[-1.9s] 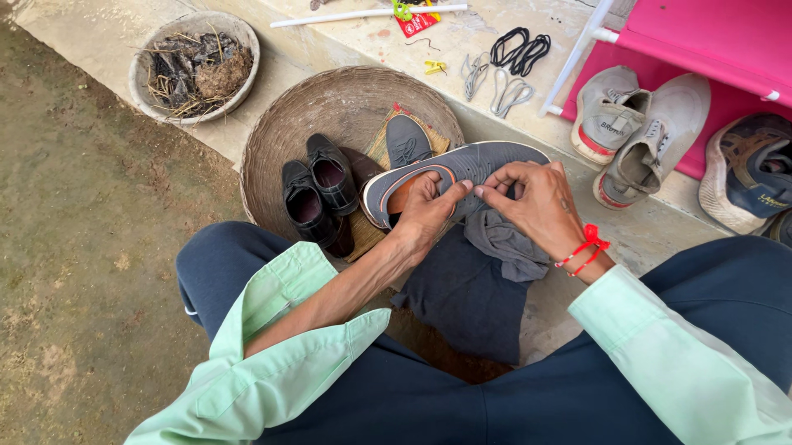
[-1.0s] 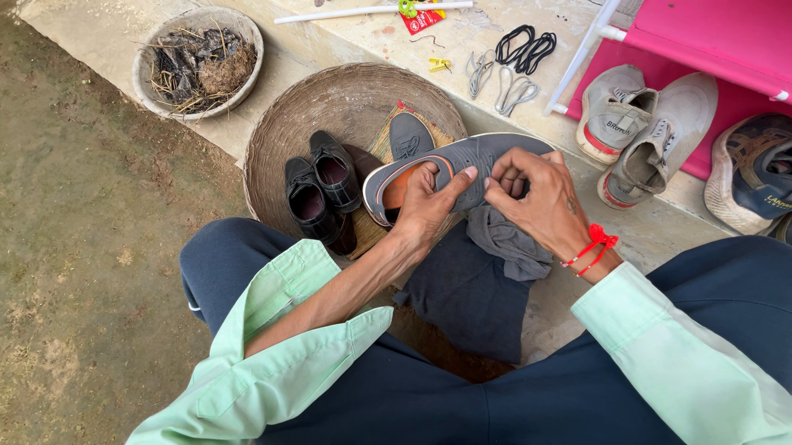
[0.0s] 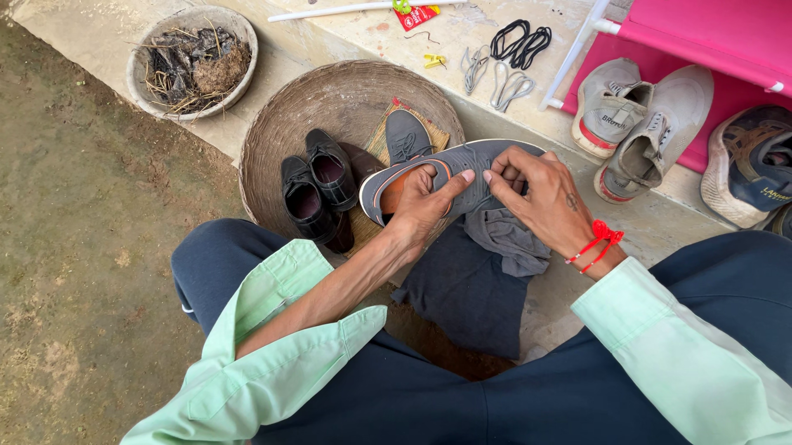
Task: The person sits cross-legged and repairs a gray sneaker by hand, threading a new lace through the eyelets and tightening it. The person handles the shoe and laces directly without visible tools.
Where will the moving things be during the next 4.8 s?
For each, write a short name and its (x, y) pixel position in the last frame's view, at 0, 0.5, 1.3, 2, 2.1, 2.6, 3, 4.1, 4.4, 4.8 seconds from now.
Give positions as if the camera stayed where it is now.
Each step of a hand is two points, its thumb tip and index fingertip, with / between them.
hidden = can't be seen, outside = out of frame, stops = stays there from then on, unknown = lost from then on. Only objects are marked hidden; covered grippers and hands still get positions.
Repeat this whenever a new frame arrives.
gray shoelace: (480, 178) (489, 166) (490, 163) (485, 165) (487, 168) (488, 176) (480, 175) (480, 174) (481, 175) (484, 168)
right hand: (488, 179)/(500, 179) (501, 177)/(514, 175) (505, 173)/(517, 174) (498, 172)/(510, 171) (490, 177)/(503, 168) (500, 172)/(504, 179) (484, 173)/(495, 172) (483, 176)/(492, 172) (491, 184)/(501, 180) (486, 178)/(498, 169)

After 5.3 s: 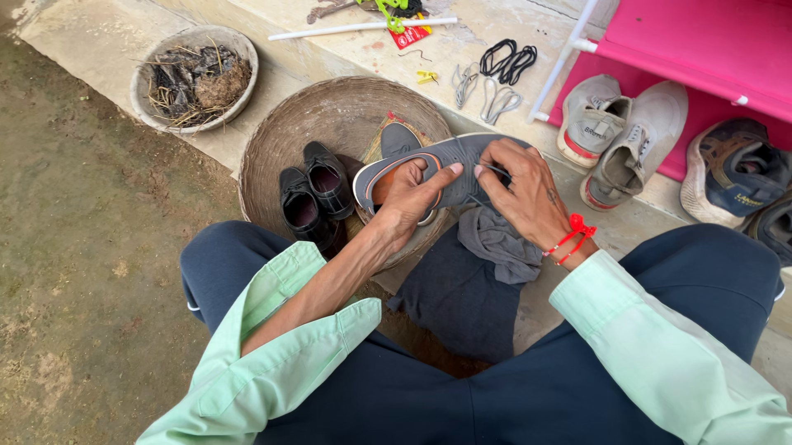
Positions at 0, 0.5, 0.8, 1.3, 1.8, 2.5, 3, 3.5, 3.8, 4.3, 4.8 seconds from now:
right hand: (481, 173)/(492, 172) (488, 162)/(503, 162) (486, 165)/(500, 170) (494, 168)/(503, 171) (485, 170)/(498, 171) (483, 169)/(493, 166) (497, 167)/(503, 167) (482, 171)/(492, 167) (491, 178)/(501, 171) (479, 174)/(493, 169) (493, 175)/(502, 172)

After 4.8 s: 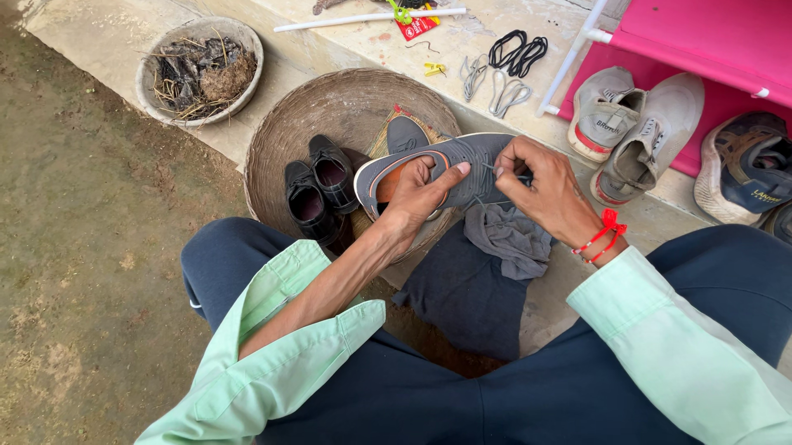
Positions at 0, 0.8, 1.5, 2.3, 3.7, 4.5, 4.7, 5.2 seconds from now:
gray shoelace: (484, 171) (481, 165) (483, 168) (484, 170) (481, 177) (481, 173) (482, 170) (474, 193)
left hand: (465, 167)/(469, 166) (462, 163)/(468, 164) (462, 166)/(465, 165) (464, 167)/(467, 164) (464, 171)/(467, 169) (467, 170)/(471, 170) (463, 164)/(468, 163) (448, 156)/(457, 168)
right hand: (500, 174)/(509, 172) (501, 166)/(508, 168) (499, 174)/(509, 172) (497, 177)/(507, 177) (491, 179)/(505, 178) (488, 177)/(504, 176) (493, 180)/(507, 175) (477, 176)/(491, 175)

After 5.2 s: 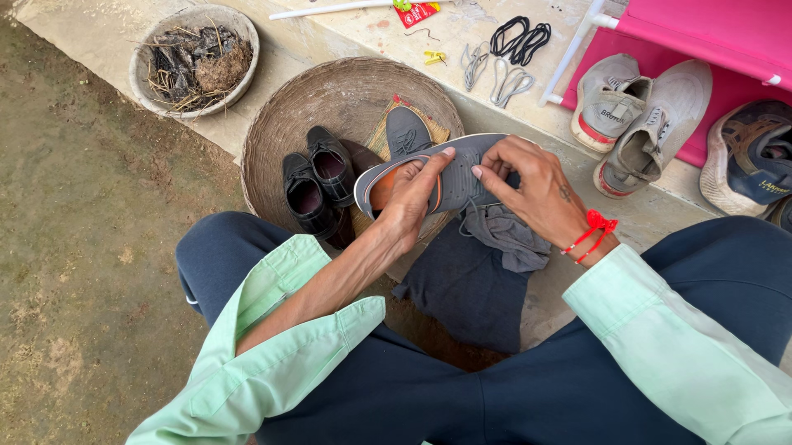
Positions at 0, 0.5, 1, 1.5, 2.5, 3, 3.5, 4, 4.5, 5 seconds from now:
gray sneaker with orange insole: (443, 173) (439, 175) (434, 176) (439, 179) (436, 163) (437, 154) (430, 148) (448, 147) (455, 146) (448, 147)
gray shoelace: (473, 189) (473, 193) (469, 192) (467, 201) (473, 165) (472, 168) (456, 160) (466, 168) (471, 170) (464, 157)
left hand: (447, 152)/(456, 164) (458, 165)/(458, 171) (458, 165)/(454, 169) (462, 173)/(456, 172) (475, 170)/(466, 158) (441, 156)/(433, 147) (444, 156)/(411, 138) (454, 157)/(426, 138) (467, 175)/(420, 140) (455, 164)/(431, 140)
right hand: (476, 173)/(490, 171) (480, 186)/(495, 176) (477, 183)/(492, 177) (476, 183)/(489, 177) (482, 172)/(496, 165) (514, 153)/(519, 153) (495, 188)/(498, 178) (457, 197)/(461, 208) (482, 183)/(486, 184) (496, 177)/(495, 179)

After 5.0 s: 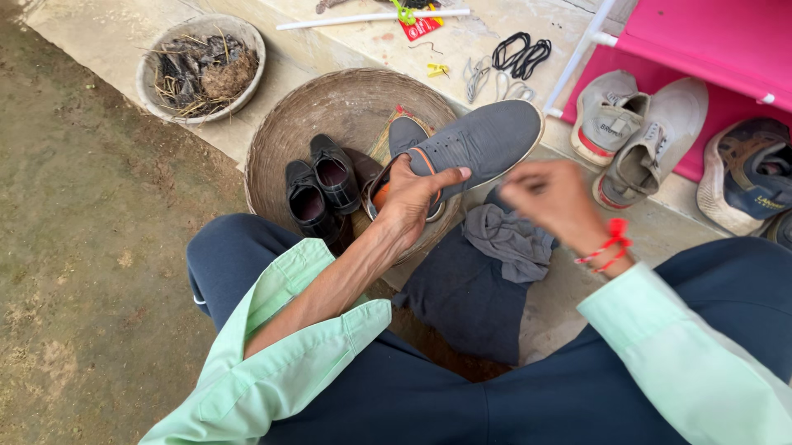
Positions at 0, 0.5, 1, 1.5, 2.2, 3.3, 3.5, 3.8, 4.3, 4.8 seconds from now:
gray sneaker with orange insole: (457, 156) (447, 158) (461, 179) (465, 189) (462, 194) (474, 193) (468, 192) (469, 192) (465, 193) (464, 197)
gray shoelace: (473, 167) (476, 162) (480, 190) (485, 210) (492, 204) (507, 188) (494, 193) (493, 201) (490, 199) (488, 210)
left hand: (464, 173)/(440, 149) (467, 182)/(431, 146) (479, 206)/(459, 165) (479, 219)/(467, 174) (482, 217)/(465, 174) (489, 212)/(463, 170) (485, 212)/(467, 173) (484, 212)/(465, 174) (481, 214)/(462, 176) (481, 220)/(464, 180)
right hand: (505, 187)/(504, 189) (534, 161)/(539, 155) (511, 197)/(490, 183) (507, 203)/(485, 194) (530, 184)/(513, 177) (524, 158)/(523, 159) (499, 200)/(498, 170) (501, 199)/(507, 193) (496, 203)/(496, 174) (498, 212)/(498, 195)

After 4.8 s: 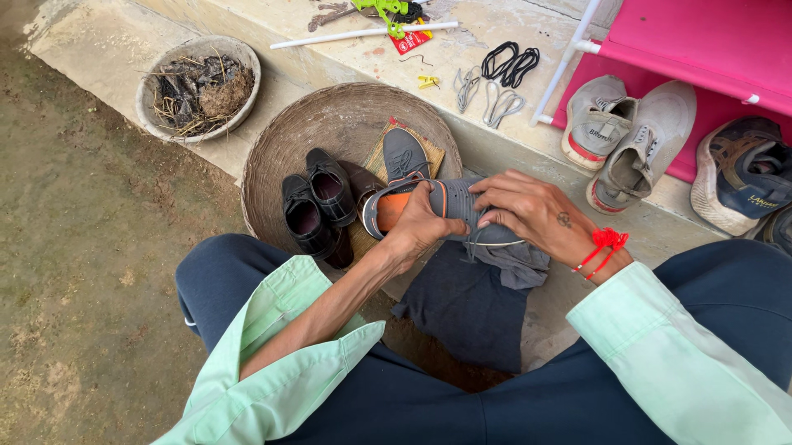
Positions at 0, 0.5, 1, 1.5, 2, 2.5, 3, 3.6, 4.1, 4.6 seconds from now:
gray shoelace: (474, 224) (486, 210) (477, 220) (481, 210) (481, 216) (475, 224) (488, 213) (479, 214) (485, 214) (486, 210)
right hand: (484, 226)/(483, 209) (502, 186)/(497, 186) (486, 211)/(490, 204) (490, 194)/(490, 181) (500, 199)/(493, 194) (483, 223)/(479, 202) (498, 184)/(499, 183) (489, 214)/(490, 204) (508, 196)/(498, 193) (503, 179)/(506, 164)

